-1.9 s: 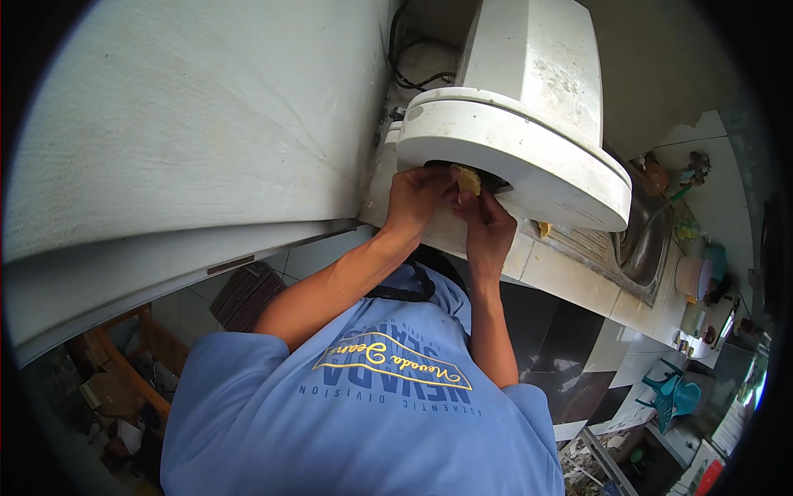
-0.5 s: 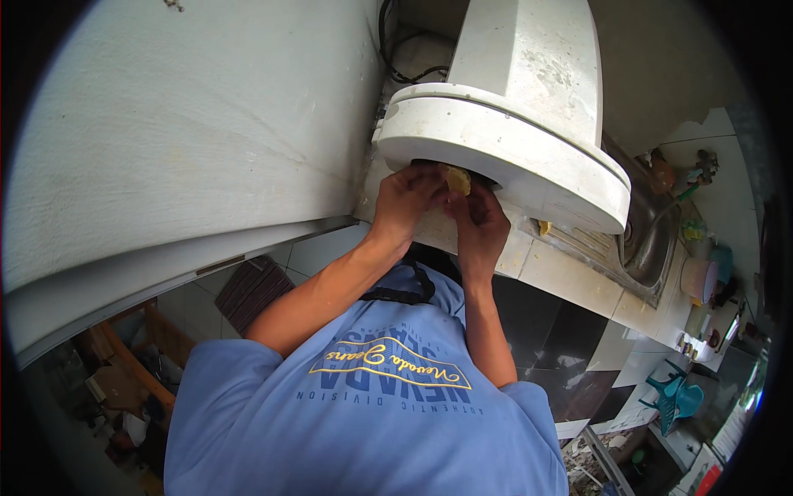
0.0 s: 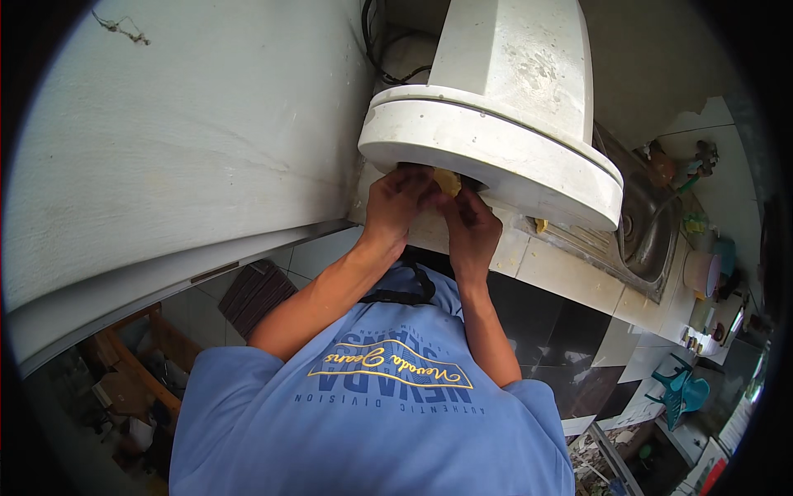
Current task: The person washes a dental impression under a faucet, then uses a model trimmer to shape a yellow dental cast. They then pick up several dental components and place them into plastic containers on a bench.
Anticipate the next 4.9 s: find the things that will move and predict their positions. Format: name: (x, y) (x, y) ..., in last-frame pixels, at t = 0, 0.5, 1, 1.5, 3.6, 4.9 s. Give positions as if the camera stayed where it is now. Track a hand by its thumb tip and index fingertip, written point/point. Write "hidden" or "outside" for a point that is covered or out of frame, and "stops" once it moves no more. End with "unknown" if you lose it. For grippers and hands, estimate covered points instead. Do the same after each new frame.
yellow dental cast: (446, 182) (441, 180) (438, 178) (440, 177) (429, 183) (433, 182)
right hand: (444, 197)/(452, 181) (447, 192)/(455, 181) (450, 189)/(458, 176) (454, 186)/(460, 176) (448, 181)/(445, 177) (444, 195)/(447, 184)

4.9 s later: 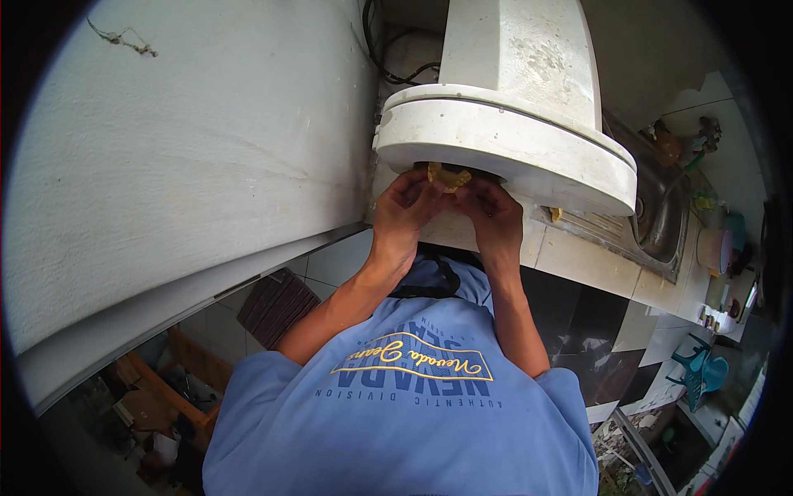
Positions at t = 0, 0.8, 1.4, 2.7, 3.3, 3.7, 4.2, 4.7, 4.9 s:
left hand: (436, 181)/(438, 170) (436, 174)/(437, 170) (440, 175)/(439, 168) (438, 174)/(440, 167) (442, 197)/(438, 177) (442, 199)/(436, 177) (443, 169)/(441, 167) stops
right hand: (461, 191)/(462, 180) (464, 180)/(470, 171) (465, 180)/(471, 168) (464, 183)/(470, 171) (447, 207)/(456, 183) (472, 191)/(476, 171) (471, 180)/(472, 171) stops

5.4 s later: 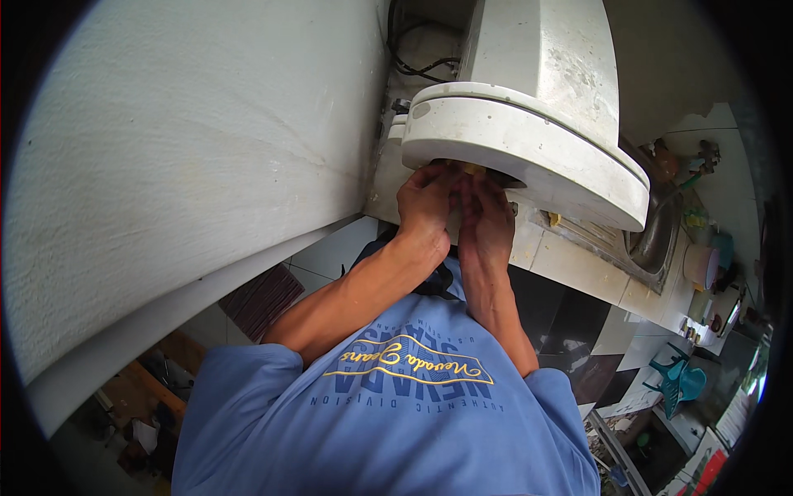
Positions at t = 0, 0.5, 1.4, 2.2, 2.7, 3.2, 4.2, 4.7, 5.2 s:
yellow dental cast: (470, 169) (474, 169) (470, 169) (466, 168) (471, 168) (465, 178) (468, 169) (469, 166) (478, 197)
left hand: (458, 164)/(452, 160) (460, 165)/(454, 159) (453, 161)/(450, 160) (452, 161)/(449, 162) (456, 164)/(452, 160) (452, 179)/(446, 165) (455, 163)/(450, 159) (458, 161)/(453, 159) (463, 205)/(460, 174)
right hand: (480, 178)/(483, 172) (482, 178)/(484, 173) (479, 176)/(481, 170) (479, 173)/(479, 164) (480, 173)/(480, 166) (476, 191)/(481, 173) (480, 173)/(479, 163) (483, 172)/(480, 161) (490, 206)/(498, 184)

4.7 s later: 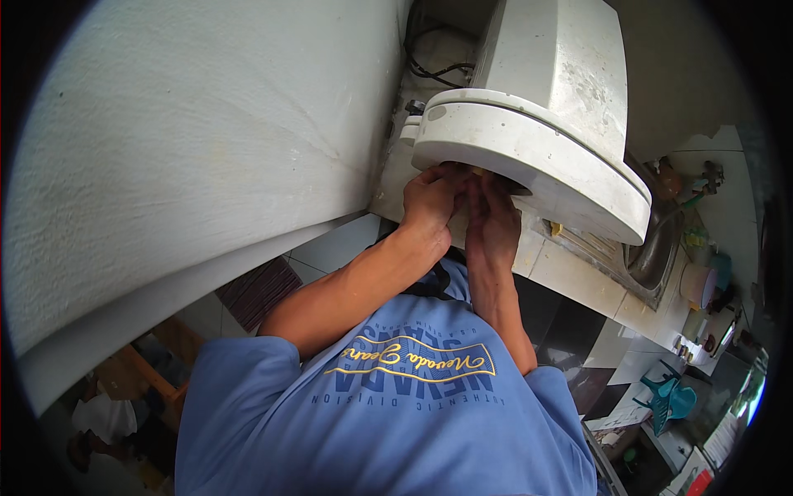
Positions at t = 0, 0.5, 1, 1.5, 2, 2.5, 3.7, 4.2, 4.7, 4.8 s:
yellow dental cast: (477, 171) (484, 201) (487, 221) (514, 227) (525, 237) (528, 235) (587, 273) (593, 277) stops
yellow dental cast with red spot: (556, 229) (556, 229) (556, 229) (556, 229) (556, 229) (556, 229) (556, 229) (558, 221) (531, 241) (513, 220)
left hand: (466, 165)/(461, 163) (469, 208)/(468, 178) (467, 205)/(472, 189) (513, 240)/(508, 215) (523, 231)/(525, 214) (531, 234)/(527, 213) (534, 268)/(529, 257) (525, 269)/(527, 257) (518, 239)/(518, 214) (502, 216)/(501, 196)
right hand: (490, 178)/(487, 167) (495, 211)/(504, 190) (500, 228)/(510, 206) (517, 232)/(515, 229) (532, 237)/(531, 230) (551, 258)/(547, 252) (582, 278)/(596, 267) (551, 217)/(558, 212) (525, 239)/(540, 222) (505, 229)/(522, 208)

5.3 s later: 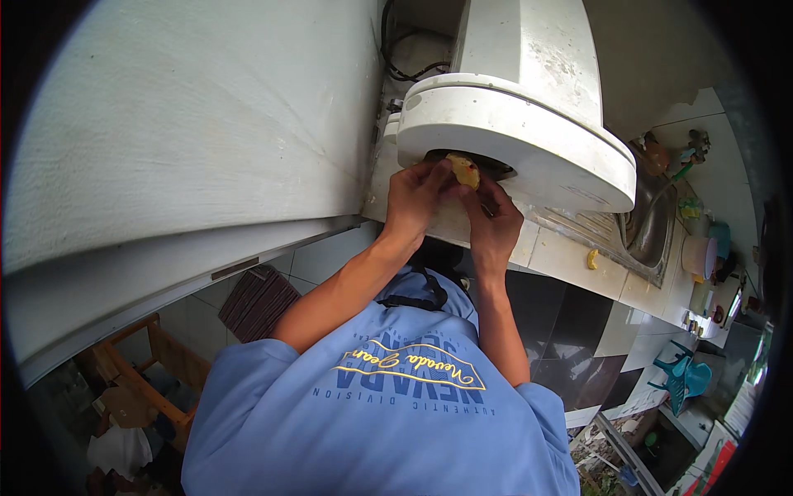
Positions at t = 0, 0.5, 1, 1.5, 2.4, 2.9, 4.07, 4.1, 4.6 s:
left hand: (446, 158)/(456, 161) (449, 156)/(459, 162) (444, 158)/(455, 162) (442, 159)/(451, 163) (437, 161)/(444, 163) (436, 168)/(439, 168) (442, 176)/(440, 168) stops
right hand: (464, 185)/(476, 170) (464, 186)/(475, 171) (464, 184)/(476, 170) (468, 182)/(476, 168) (466, 178)/(475, 170) (470, 171)/(473, 169) stops

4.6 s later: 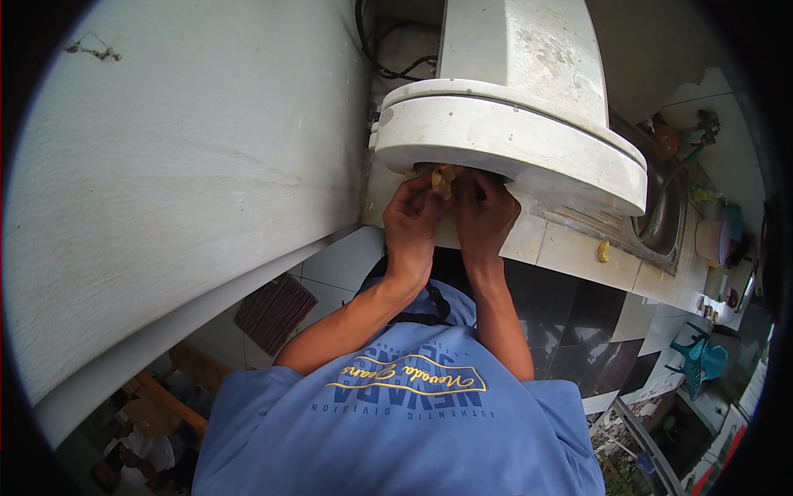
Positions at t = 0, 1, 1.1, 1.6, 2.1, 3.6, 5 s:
right hand: (462, 169)/(465, 168) (460, 170)/(461, 162) (460, 169)/(462, 162) (458, 170)/(462, 163) (457, 170)/(460, 160) (456, 185)/(458, 172) (459, 179)/(465, 161)

